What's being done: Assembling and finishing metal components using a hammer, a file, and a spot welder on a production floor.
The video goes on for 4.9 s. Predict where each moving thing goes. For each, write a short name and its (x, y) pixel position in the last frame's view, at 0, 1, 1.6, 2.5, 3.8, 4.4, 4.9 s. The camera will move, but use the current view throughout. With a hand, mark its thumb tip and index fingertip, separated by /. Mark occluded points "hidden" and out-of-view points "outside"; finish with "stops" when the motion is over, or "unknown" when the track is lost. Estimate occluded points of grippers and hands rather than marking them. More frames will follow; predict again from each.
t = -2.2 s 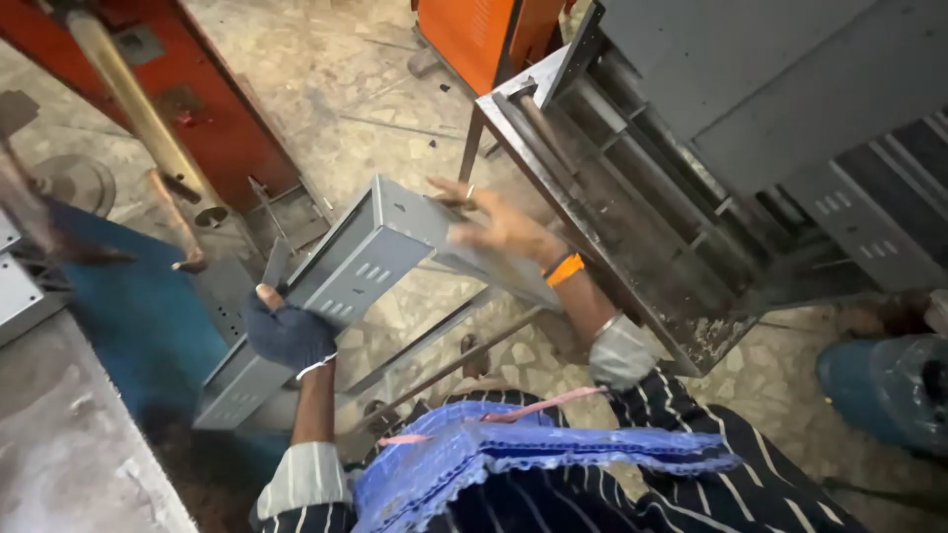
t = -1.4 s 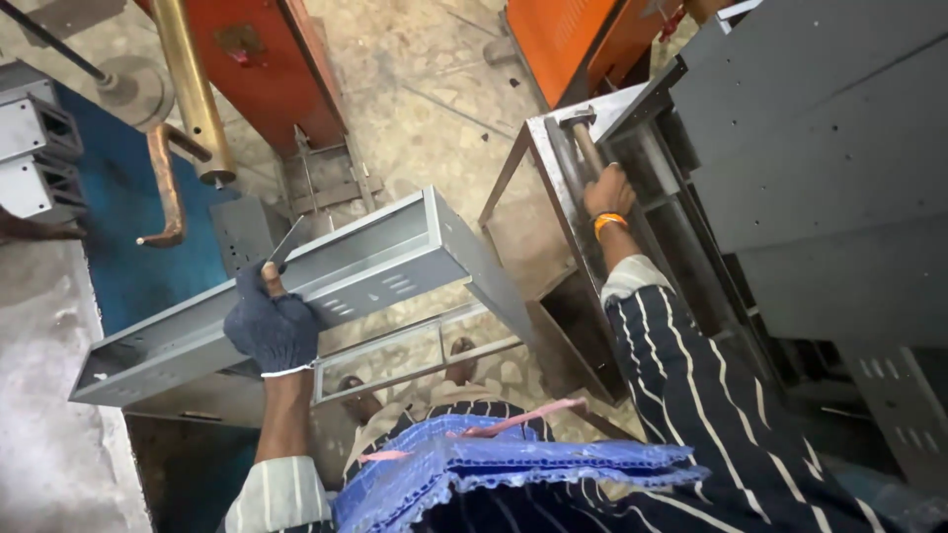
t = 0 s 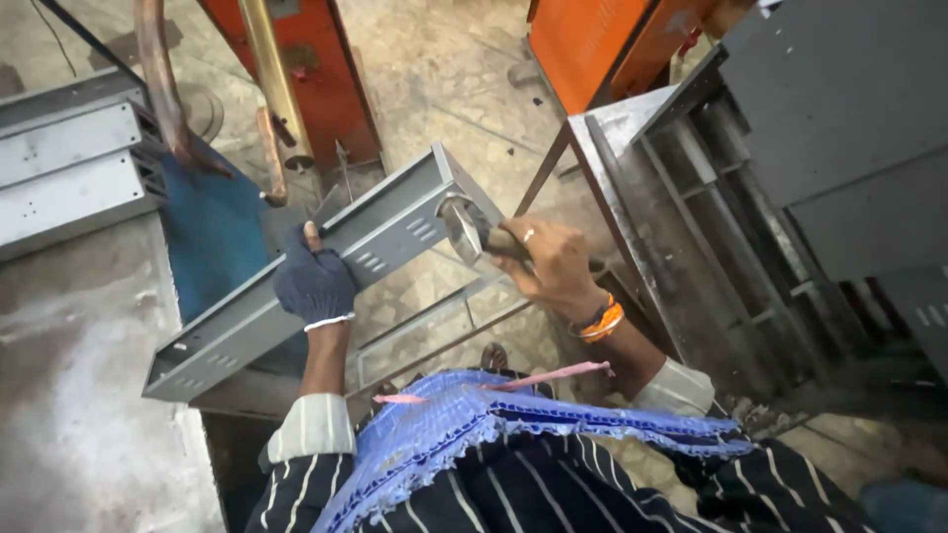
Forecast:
grey louvered sheet-metal frame: (338, 274) (341, 281) (349, 276) (352, 279) (408, 261) (426, 252) (458, 252)
wooden-handled hammer: (496, 240) (518, 183) (506, 204) (521, 207) (618, 162) (626, 160) (626, 160)
small flat metal strip: (326, 204) (321, 216) (319, 223) (310, 224) (387, 208) (476, 201) (461, 202)
left hand: (309, 225)/(313, 234) (303, 235)/(307, 245) (300, 240)/(305, 252) (297, 243)/(303, 252) (369, 220)/(371, 232) (456, 212)/(456, 213) (438, 217)/(437, 223)
right hand: (490, 261)/(502, 225) (518, 205)/(511, 205) (520, 214)/(509, 211) (516, 227)/(508, 221) (635, 192)/(645, 177) (499, 277)/(491, 249) (500, 280)/(528, 274)

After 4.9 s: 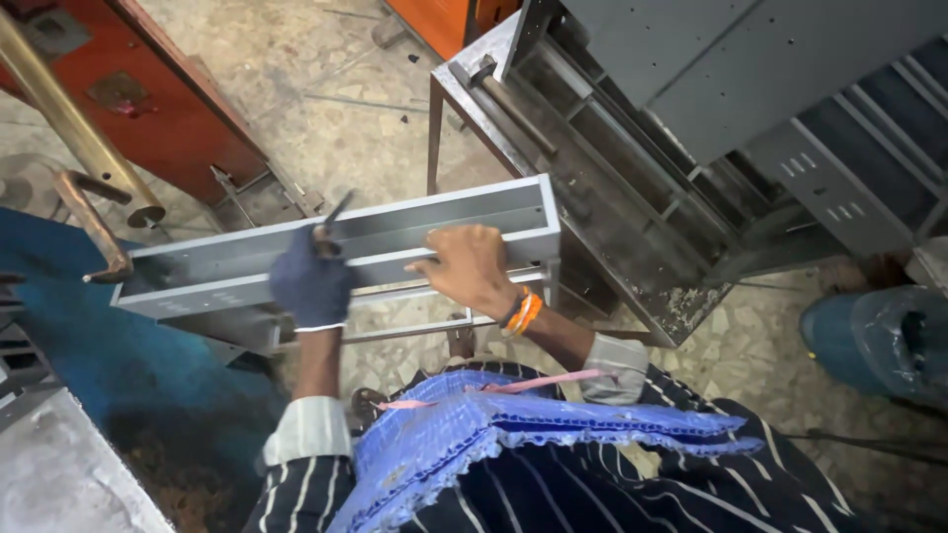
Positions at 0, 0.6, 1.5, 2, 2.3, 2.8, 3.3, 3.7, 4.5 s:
grey louvered sheet-metal frame: (355, 259) (335, 272) (245, 315) (198, 352) (202, 382) (139, 388) (118, 387) (118, 375) (127, 348)
small flat metal strip: (339, 207) (337, 206) (151, 295) (25, 355) (66, 351) (15, 310) (102, 314) (133, 213) (128, 209)
left hand: (321, 231)/(322, 237) (317, 226)/(316, 225) (13, 397)/outside outside/(34, 394) (37, 388)/(93, 392) outside/(38, 342) (82, 340)/(88, 337) (58, 320)/(21, 302) (63, 309)/(19, 301)
right hand: (408, 271)/(436, 255) (449, 263)/(467, 241) (301, 311)/(326, 293) (318, 306)/(349, 284) (300, 281)/(300, 269) (163, 351)/(160, 348) (87, 327)/(82, 288) (135, 210)/(154, 212) (129, 220)/(103, 215)

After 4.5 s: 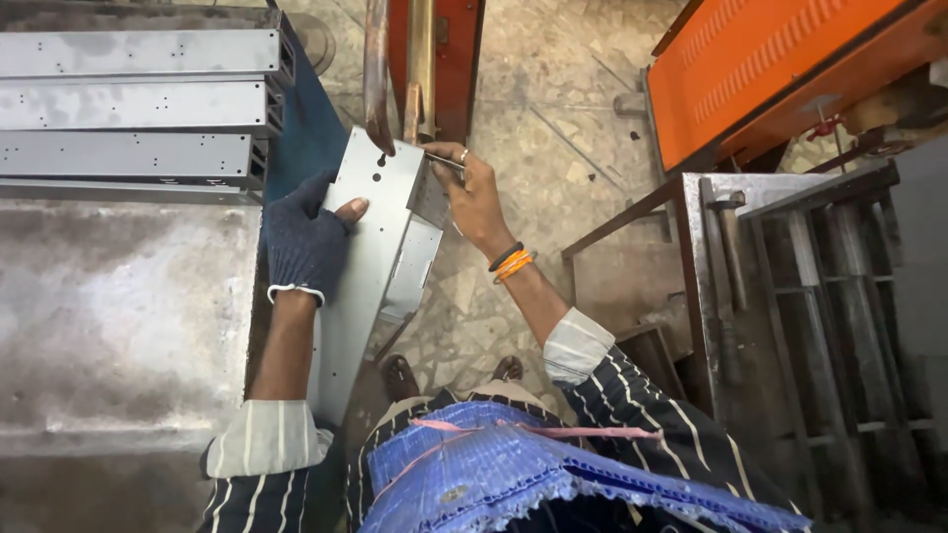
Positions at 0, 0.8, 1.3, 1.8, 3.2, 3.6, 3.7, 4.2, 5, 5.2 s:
grey louvered sheet-metal frame: (370, 259) (368, 258) (363, 268) (356, 260) (362, 280) (360, 285) (359, 291) stops
small flat metal strip: (441, 158) (421, 145) (434, 154) (439, 147) (445, 174) (447, 180) stops
left hand: (363, 204)/(339, 175) (361, 201)/(333, 179) (359, 201)/(343, 180) (353, 183)/(342, 159) (364, 212)/(345, 185) (365, 220)/(348, 192) (366, 223)/(348, 196) (368, 227)/(354, 202) (371, 224)/(356, 193) (372, 223)/(355, 191)
right hand: (436, 166)/(424, 150) (414, 143)/(400, 141) (423, 162)/(408, 144) (424, 150)/(415, 133) (431, 176)/(426, 161) (433, 186)/(426, 169) (435, 190)/(428, 172) (436, 193)/(430, 178) (437, 192)/(434, 179) (437, 182)/(432, 173)

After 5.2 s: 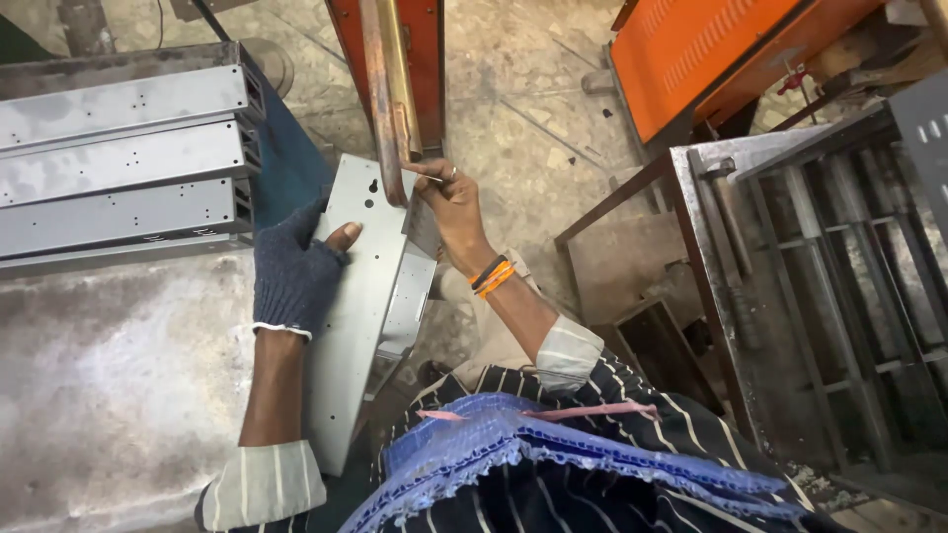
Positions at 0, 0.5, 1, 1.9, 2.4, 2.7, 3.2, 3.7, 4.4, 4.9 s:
grey louvered sheet-metal frame: (363, 296) (358, 297) (362, 296) (360, 298) (361, 300) (361, 297) (362, 295) (362, 267) (309, 244) (307, 241)
small flat metal strip: (430, 178) (429, 180) (433, 184) (432, 189) (432, 191) (432, 187) (435, 191) (440, 155) hidden hidden
left hand: (357, 228)/(334, 199) (356, 226)/(334, 197) (360, 227)/(343, 199) (357, 231)/(341, 201) (360, 235)/(345, 209) (357, 227)/(344, 199) (362, 233)/(352, 220) (358, 190)/(334, 168) (326, 160)/(287, 147) (336, 157)/(304, 150)
right hand: (415, 177)/(409, 169) (399, 250)/(406, 167) (391, 235)/(412, 168) (392, 239)/(413, 172) (392, 242)/(414, 174) (389, 236)/(412, 171) (396, 241)/(418, 176) (397, 203)/(422, 142) (384, 234)/(409, 162) (402, 242)/(414, 171)

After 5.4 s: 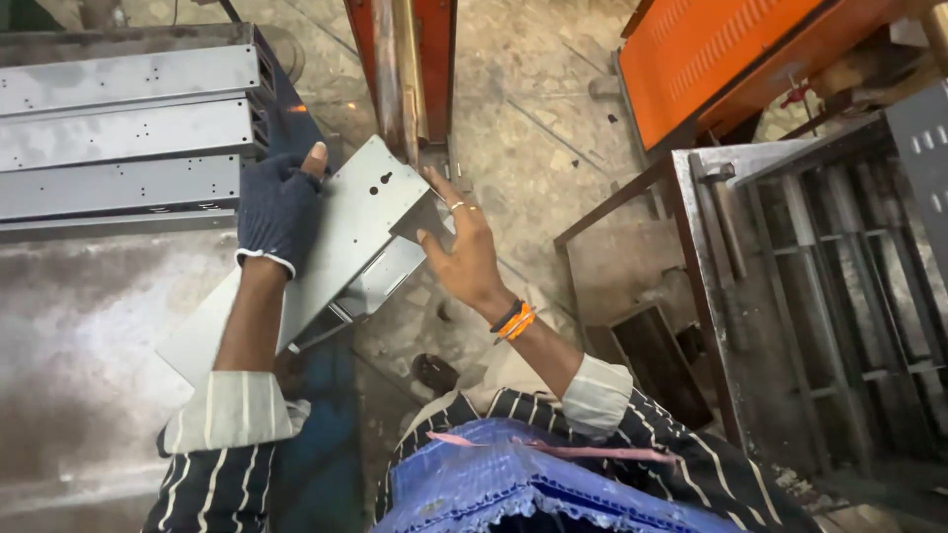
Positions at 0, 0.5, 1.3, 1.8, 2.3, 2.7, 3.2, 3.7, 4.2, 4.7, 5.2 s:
grey louvered sheet-metal frame: (323, 259) (332, 331) (488, 327) (610, 340) (640, 403) (719, 504) outside outside outside (947, 159) (935, 160)
small flat metal strip: hidden (466, 228) (520, 230) (659, 254) (656, 358) (760, 463) outside outside outside outside outside
left hand: (323, 149)/(315, 178) (322, 226)/(328, 241) (521, 255)/(510, 272) (652, 273)/(643, 295) (650, 373)/(635, 387) (750, 472)/(724, 478) outside outside outside outside (943, 138)/(906, 165)
right hand: (422, 234)/(433, 169) (489, 243)/(487, 229) (621, 332)/(615, 327) (648, 361)/(627, 360) (672, 415)/(657, 405) (747, 532)/(718, 524) outside outside outside (906, 265)/outside (886, 238)/(943, 210)

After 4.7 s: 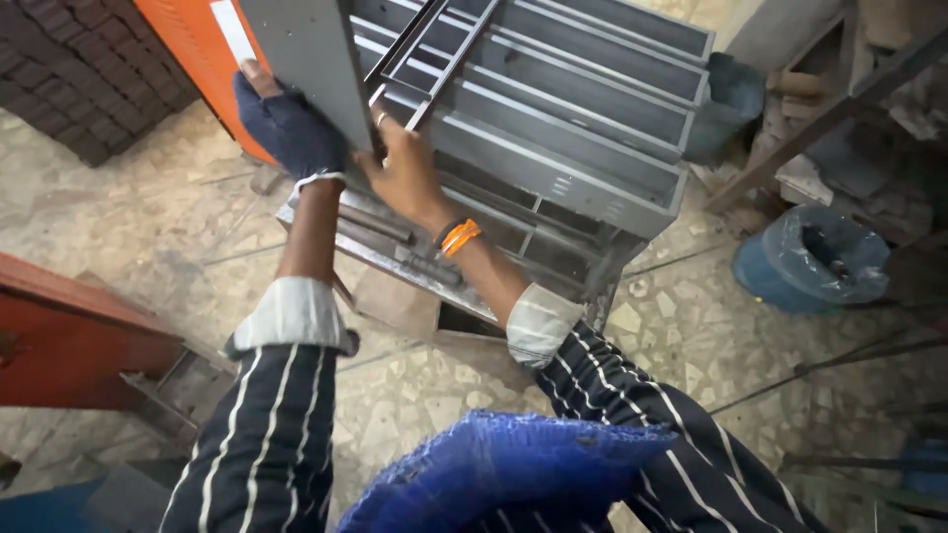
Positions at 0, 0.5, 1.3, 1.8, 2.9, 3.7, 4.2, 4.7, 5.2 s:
grey louvered sheet-metal frame: (326, 67) (341, 66) (355, 71) (375, 78) stops
small flat metal strip: (233, 31) (258, 50) (299, 116) (309, 204) (148, 431) hidden hidden hidden hidden
long flat file with black handle: (385, 249) (385, 249) (385, 249) (369, 206) (289, 265) outside outside outside outside
left hand: (240, 69)/(276, 81) (268, 74)/(290, 99) (302, 133)/(324, 135) (312, 224)/(327, 220) (178, 433)/(166, 439) outside outside outside outside
right hand: (355, 149)/(365, 100) (346, 141)/(338, 100) (354, 119)/(358, 74) (405, 225)/(408, 225) (335, 321)/(332, 300) (122, 435)/(60, 424) (74, 444)/(29, 437) (33, 525)/outside outside

